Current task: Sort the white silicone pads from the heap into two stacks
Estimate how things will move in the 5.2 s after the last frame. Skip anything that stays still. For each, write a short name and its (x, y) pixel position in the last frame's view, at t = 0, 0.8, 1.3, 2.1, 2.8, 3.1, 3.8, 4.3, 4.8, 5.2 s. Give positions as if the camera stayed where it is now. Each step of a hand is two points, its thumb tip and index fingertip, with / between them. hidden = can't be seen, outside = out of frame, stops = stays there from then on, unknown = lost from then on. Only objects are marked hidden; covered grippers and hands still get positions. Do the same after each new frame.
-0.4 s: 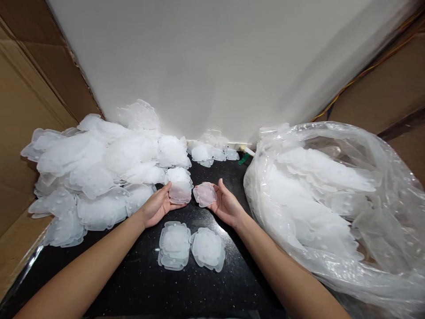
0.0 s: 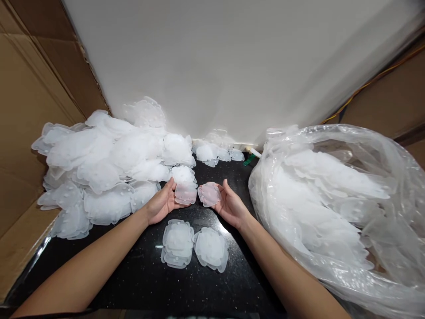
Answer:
white silicone pad: (185, 193) (186, 195) (178, 232) stops
white silicone pad: (209, 194) (210, 197) (211, 239) stops
white silicone pad: hidden hidden hidden (181, 174) (186, 180) (182, 187) (184, 193) stops
white silicone pad: hidden hidden hidden (181, 184) (207, 181) (205, 188) (211, 196) stops
left hand: (175, 177)/(191, 182) (173, 177)/(188, 195) (175, 179)/(178, 180) (185, 169)/(188, 166) (189, 178)/(184, 176) (183, 181)/(183, 178) (173, 172)/(189, 181) (173, 173)/(193, 182) (170, 172)/(194, 183) (171, 172)/(195, 187)
right hand: (222, 179)/(209, 184) (222, 179)/(214, 194) (193, 183)/(192, 183) (185, 194)/(182, 185) (213, 179)/(210, 178) (224, 173)/(204, 181) (227, 176)/(206, 186) (225, 177)/(206, 187) (225, 177)/(206, 190) (226, 176)/(208, 192)

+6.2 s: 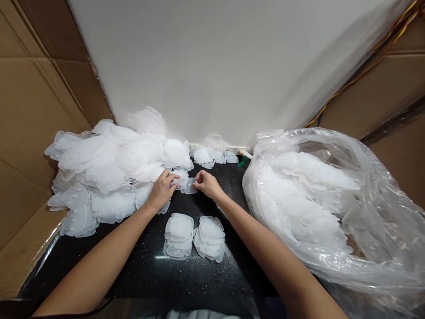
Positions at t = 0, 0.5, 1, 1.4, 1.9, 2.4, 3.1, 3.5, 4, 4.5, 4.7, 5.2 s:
white silicone pad: (179, 180) (183, 186) (183, 185) (184, 186) (183, 192) (185, 194) (184, 193) (185, 194) (185, 195) (181, 226) stops
white silicone pad: (190, 186) (203, 189) (206, 184) (205, 186) (203, 195) (204, 195) (206, 195) (206, 195) (206, 197) (211, 230) stops
left hand: (181, 185)/(181, 179) (182, 183)/(183, 180) (174, 173)/(184, 177) (175, 173)/(186, 179) (184, 191)/(184, 178) (178, 176)/(185, 176) (175, 175)/(185, 177) (175, 176)/(185, 178) (182, 185)/(187, 181) (175, 181)/(182, 180) (163, 179)/(174, 170) (180, 180)/(181, 179)
right hand: (194, 185)/(196, 180) (206, 183)/(208, 187) (214, 178)/(212, 181) (214, 179)/(212, 182) (208, 190)/(207, 180) (218, 173)/(208, 180) (221, 172)/(210, 180) (220, 173)/(210, 181) (212, 187)/(209, 186) (194, 177)/(194, 179) (185, 178)/(189, 175) (202, 178)/(207, 182)

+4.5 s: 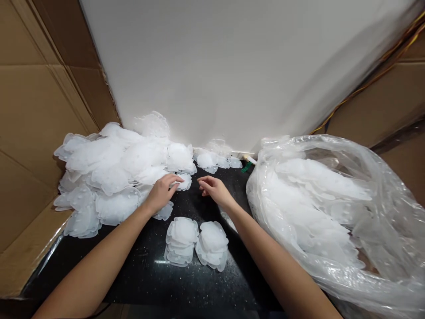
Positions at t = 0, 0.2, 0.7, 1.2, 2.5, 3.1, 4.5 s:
white silicone pad: (183, 182) (183, 182) (179, 185) (186, 191) (188, 193) (189, 195) (182, 229)
white silicone pad: hidden hidden (203, 187) (209, 194) (210, 193) (210, 192) (214, 236)
left hand: (178, 184)/(184, 183) (166, 181)/(177, 173) (183, 183)/(184, 182) (186, 188)/(189, 188) (186, 191)/(188, 185) (187, 193)/(187, 190) (182, 236)/(192, 217)
right hand: (197, 180)/(196, 182) (187, 181)/(192, 178) (205, 182)/(210, 186) (216, 182)/(211, 187) (222, 177)/(211, 187) (214, 186)/(214, 189) (207, 249)/(200, 223)

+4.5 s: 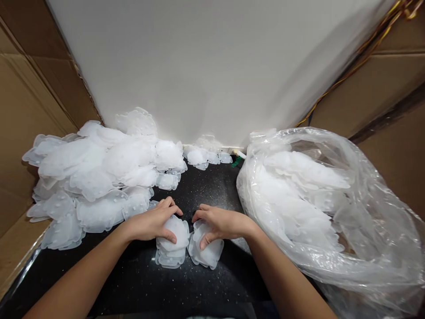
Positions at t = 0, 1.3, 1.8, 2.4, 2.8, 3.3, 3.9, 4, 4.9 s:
stack of white silicone pads: (171, 244) (334, 183) hidden hidden hidden hidden hidden hidden hidden
stack of white silicone pads: (205, 245) (352, 187) hidden hidden hidden hidden hidden hidden hidden
small bunch of white silicone pads: (200, 157) (200, 157) (200, 157) (200, 157) (197, 154) (181, 161) (178, 174) stops
white silicone pad: (226, 158) (226, 158) (226, 158) (226, 158) (226, 158) (226, 158) (219, 158) (201, 161) (201, 160)
left hand: (174, 240)/(184, 219) (346, 201)/(348, 169) (264, 163)/(265, 164) (170, 207)/(173, 193) (169, 213)/(173, 199) (168, 210)/(170, 185) (161, 199)/(161, 202) (157, 197)/(158, 189) (161, 194)/(167, 192)
right hand: (200, 251)/(193, 224) (368, 192)/(370, 172) (335, 198)/(321, 193) (207, 155)/(217, 140) (189, 154)/(206, 142) (182, 165)/(182, 154) (214, 158)/(218, 157) (207, 158)/(206, 157) (192, 198)/(190, 196)

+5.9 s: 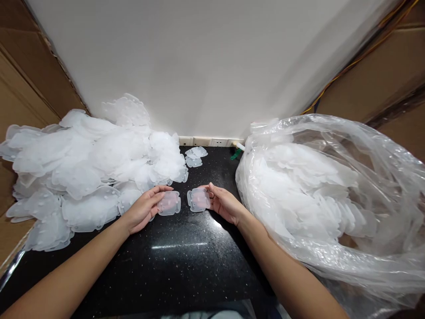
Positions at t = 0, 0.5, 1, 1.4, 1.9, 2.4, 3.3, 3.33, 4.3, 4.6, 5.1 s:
white silicone pad: (169, 203) (170, 204) (170, 204) (170, 204) (168, 239) (168, 239) (168, 239) (168, 239) (168, 239) (168, 239) hidden
white silicone pad: (199, 199) (196, 200) (196, 200) (196, 200) (198, 233) (198, 233) (198, 233) (198, 233) (198, 233) (198, 233) hidden
white silicone pad: hidden hidden hidden hidden hidden (161, 172) (170, 203) (170, 203) (171, 203) (172, 204) (168, 237)
white silicone pad: hidden hidden hidden hidden hidden (179, 175) (195, 195) (194, 195) (195, 196) (195, 198) (199, 234)
left hand: (167, 190)/(171, 190) (158, 181)/(172, 188) (156, 181)/(173, 188) (161, 184)/(173, 188) (168, 215)/(180, 213) (163, 171)/(167, 157) (171, 197)/(173, 187) (171, 197)/(173, 187) (165, 181)/(171, 186) (172, 200)/(174, 192) (154, 196)/(160, 194)
right hand: (207, 182)/(199, 189) (205, 185)/(199, 191) (204, 185)/(198, 192) (204, 184)/(199, 191) (198, 186)/(194, 197) (181, 174)/(188, 175) (204, 176)/(196, 184) (204, 176)/(196, 184) (203, 178)/(197, 185) (201, 186)/(201, 192) (195, 183)/(193, 189)

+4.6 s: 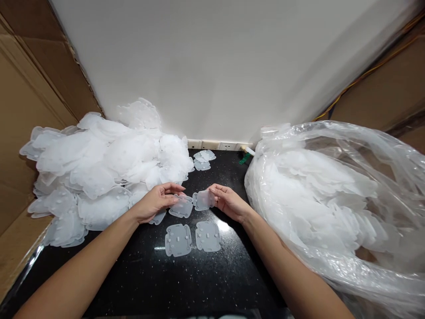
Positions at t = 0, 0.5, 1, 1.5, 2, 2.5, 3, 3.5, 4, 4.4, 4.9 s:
white silicone pad: (181, 206) (177, 238) (177, 238) (177, 238) (177, 238) (177, 238) (177, 238) (177, 238) (177, 238) (177, 238) hidden
white silicone pad: (203, 200) (208, 237) (208, 237) (208, 237) (208, 237) (208, 237) (208, 237) (208, 237) (208, 237) (208, 237) hidden
white silicone pad: hidden hidden (146, 201) (162, 198) (173, 199) (176, 200) (176, 203) (176, 204) (177, 205) (178, 213) (176, 242)
white silicone pad: hidden hidden hidden (194, 199) (200, 194) (202, 199) (202, 201) (204, 203) (203, 205) (204, 210) (207, 237)
left hand: (183, 202)/(184, 194) (165, 197)/(170, 195) (137, 204)/(151, 201) (157, 195)/(160, 192) (175, 192)/(174, 190) (181, 194)/(180, 189) (177, 181)/(182, 190) (174, 180)/(180, 189) (173, 180)/(180, 189) (174, 191)/(187, 202) (166, 189)/(171, 185)
right hand: (212, 189)/(211, 195) (205, 186)/(203, 191) (153, 220)/(153, 217) (197, 190)/(200, 193) (207, 190)/(207, 191) (207, 194)/(208, 190) (208, 190)/(209, 189) (207, 196)/(206, 191) (207, 194)/(210, 195) (211, 201)/(212, 204) (183, 188)/(182, 186)

